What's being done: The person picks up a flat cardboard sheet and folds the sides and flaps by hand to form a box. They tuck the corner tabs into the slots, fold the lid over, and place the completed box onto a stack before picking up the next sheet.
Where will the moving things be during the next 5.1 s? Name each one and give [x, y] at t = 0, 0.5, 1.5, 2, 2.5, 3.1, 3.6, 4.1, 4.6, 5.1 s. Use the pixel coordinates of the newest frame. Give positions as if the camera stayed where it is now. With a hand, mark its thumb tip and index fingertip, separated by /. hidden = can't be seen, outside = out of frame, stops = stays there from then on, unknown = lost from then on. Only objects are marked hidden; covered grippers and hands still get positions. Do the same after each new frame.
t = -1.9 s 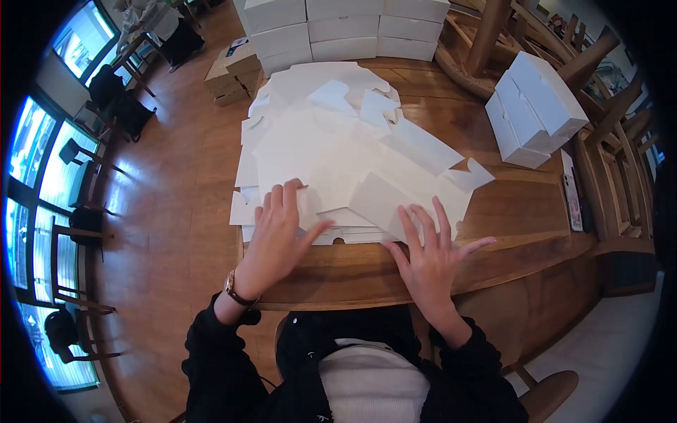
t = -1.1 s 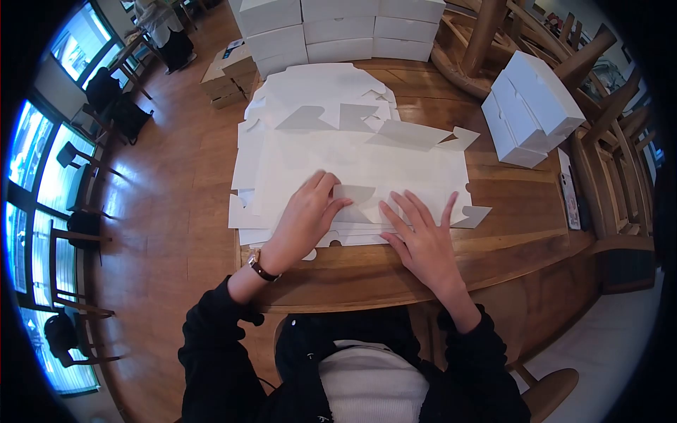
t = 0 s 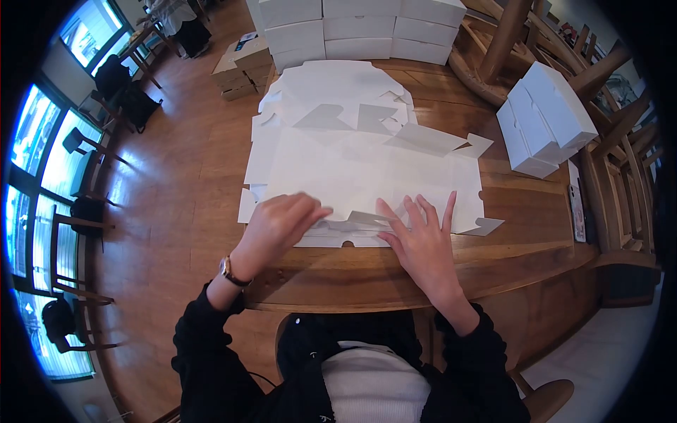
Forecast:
white cardboard box blank: [371, 174] [372, 176] [372, 173] [372, 179] [407, 203] [409, 216] [415, 231] [415, 232] [418, 231] [406, 188]
left hand: [323, 215]/[310, 214] [333, 178]/[322, 165] [284, 181]/[272, 158] [280, 156]/[274, 128] [311, 93]/[340, 59] [312, 60]/[343, 72] [338, 136]/[359, 136] [340, 158]/[349, 157] [301, 78]/[351, 92] [343, 219]/[357, 192]
right hand: [381, 233]/[385, 200] [386, 226]/[387, 198] [394, 237]/[378, 222] [437, 300]/[424, 265] [445, 88]/[430, 15] [458, 92]/[432, 61] [449, 112]/[427, 90] [419, 126]/[400, 113] [442, 93]/[427, 96] [494, 72]/[475, 68]

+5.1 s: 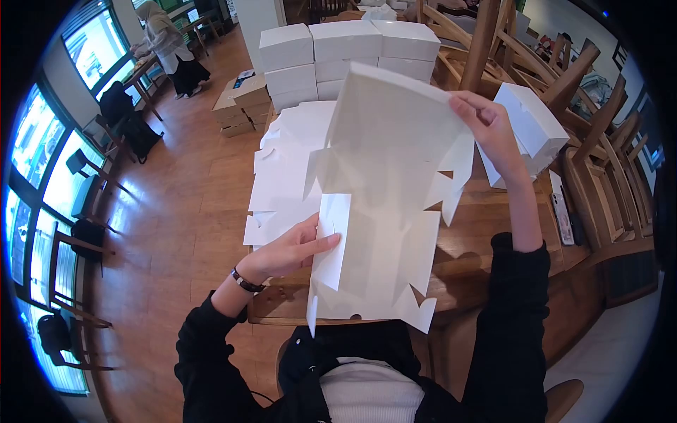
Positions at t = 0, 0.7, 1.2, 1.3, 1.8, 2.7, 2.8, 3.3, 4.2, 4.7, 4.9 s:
white cardboard box blank: [385, 206] [351, 222] [348, 225] [348, 230] [349, 235] [344, 244] [345, 245] [351, 252] [361, 265] [360, 269] [357, 271]
left hand: [334, 234]/[346, 214] [316, 201]/[323, 190] [303, 202]/[311, 191] [302, 204]/[309, 190] [301, 203]/[307, 188] [277, 202]/[299, 203] [277, 203]/[297, 206] [284, 198]/[311, 208] [270, 217]/[295, 218] [326, 221]/[331, 201] [337, 210]/[335, 208]
right hand: [451, 101]/[439, 100] [434, 147]/[404, 133] [407, 194]/[391, 174] [406, 197]/[390, 180] [418, 201]/[401, 148] [420, 224]/[375, 219] [418, 232]/[371, 225] [367, 225]/[366, 200] [373, 198]/[373, 206] [362, 217]/[368, 218] [365, 215]/[367, 219]

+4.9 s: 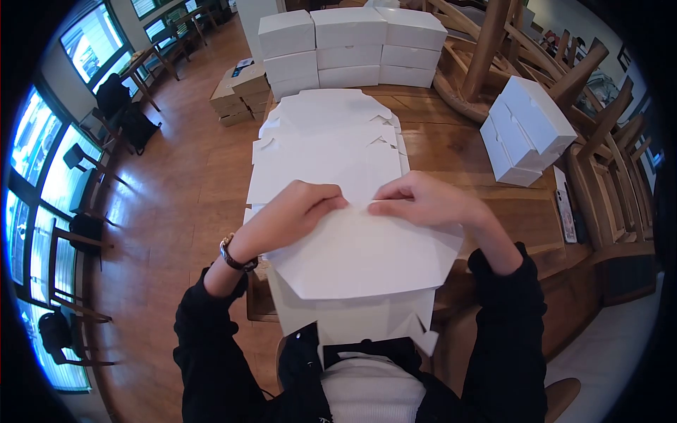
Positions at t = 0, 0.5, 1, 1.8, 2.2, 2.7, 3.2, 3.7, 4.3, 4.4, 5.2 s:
white cardboard box blank: [362, 270] [355, 268] [357, 222] [358, 225] [360, 227] [361, 227] [361, 221] [363, 220] [359, 218] stops
left hand: [341, 204]/[339, 203] [334, 203]/[332, 207] [353, 273]/[351, 258] [353, 320]/[351, 280] [332, 307]/[324, 271] [329, 305]/[329, 273] [332, 264]/[319, 251] [328, 254]/[340, 220] [356, 289]/[364, 251] [356, 289]/[364, 252] [331, 281]/[336, 264]
right hand: [371, 211]/[372, 214] [388, 208]/[386, 216] [408, 160]/[399, 160] [382, 334]/[379, 293] [393, 325]/[392, 277] [408, 304]/[405, 288] [419, 240]/[420, 247] [417, 241]/[428, 234] [377, 266]/[377, 230] [376, 266]/[377, 230] [405, 276]/[396, 256]

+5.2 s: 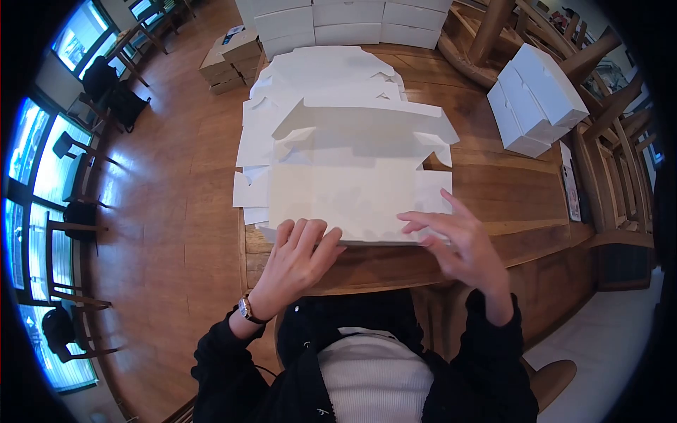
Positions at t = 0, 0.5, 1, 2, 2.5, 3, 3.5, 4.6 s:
white cardboard box blank: [362, 174] [344, 217] [340, 227] [364, 172] [363, 175] [416, 129] [385, 184] [371, 179]
left hand: [331, 251]/[337, 231] [288, 292]/[285, 284] [286, 296]/[281, 290] [350, 229]/[362, 187] [368, 251]/[386, 214] [349, 255]/[315, 178] [332, 282]/[320, 221] [308, 288]/[317, 282]
right hand: [416, 246]/[406, 222] [424, 239]/[392, 228] [412, 256]/[386, 243] [409, 199]/[410, 186] [412, 199]/[410, 195] [467, 227]/[467, 205] [378, 274]/[348, 254] [376, 240]/[376, 238]

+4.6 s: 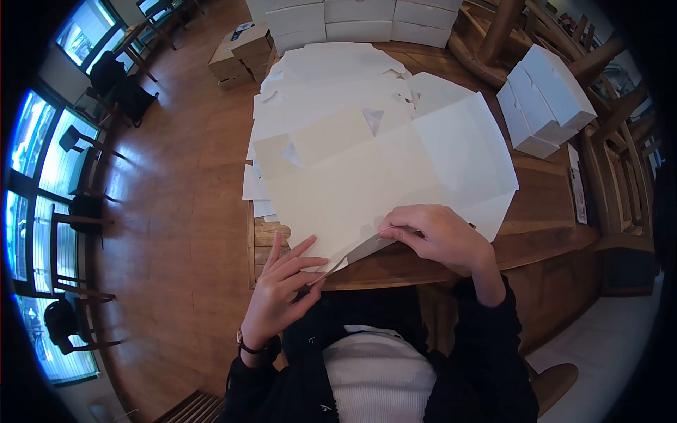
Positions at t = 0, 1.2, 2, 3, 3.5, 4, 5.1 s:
white cardboard box blank: [383, 174] [394, 174] [399, 174] [400, 173] [401, 172] [401, 173] [407, 168]
left hand: [317, 283]/[326, 277] [336, 259]/[337, 262] [342, 261]/[346, 266] [341, 250]/[350, 246] [340, 254]/[356, 241] [343, 253]/[357, 242] [372, 258]/[374, 252]
right hand: [386, 236]/[386, 233] [384, 244]/[369, 225] [389, 246]/[368, 230] [398, 249]/[395, 233] [402, 242]/[397, 228] [401, 241]/[396, 227] [397, 256]/[389, 240]

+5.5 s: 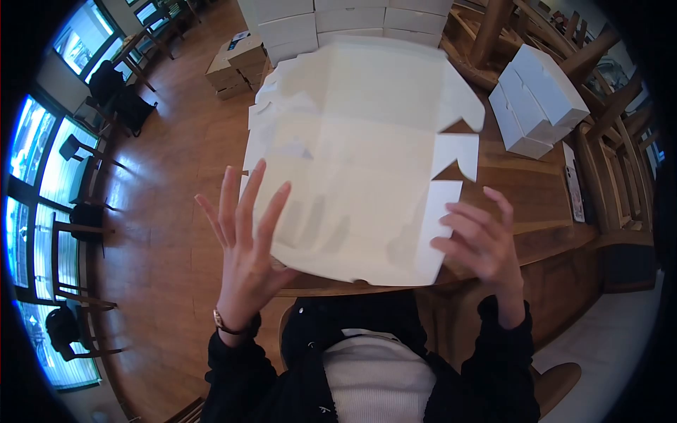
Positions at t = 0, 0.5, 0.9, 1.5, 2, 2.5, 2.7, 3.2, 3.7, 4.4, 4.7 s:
white cardboard box blank: [365, 164] [361, 196] [363, 187] [323, 183] [317, 188] [313, 184] stops
left hand: [314, 249]/[294, 190] [308, 263]/[327, 246] [329, 267]/[341, 243] [316, 271]/[327, 242] [352, 283]/[368, 260] [356, 252]/[355, 250] [359, 234]/[353, 233] [364, 237]/[358, 236] [355, 245]/[362, 236] [362, 243]/[368, 236] [357, 234]/[361, 229]
right hand: [445, 241]/[438, 241] [457, 176]/[453, 168] [473, 186]/[455, 157] [409, 279]/[415, 263] [399, 282]/[400, 273] [430, 246]/[425, 244] [437, 235]/[433, 234] [417, 245]/[407, 237] [409, 242]/[398, 227] [413, 245]/[396, 231] [409, 248]/[391, 234]

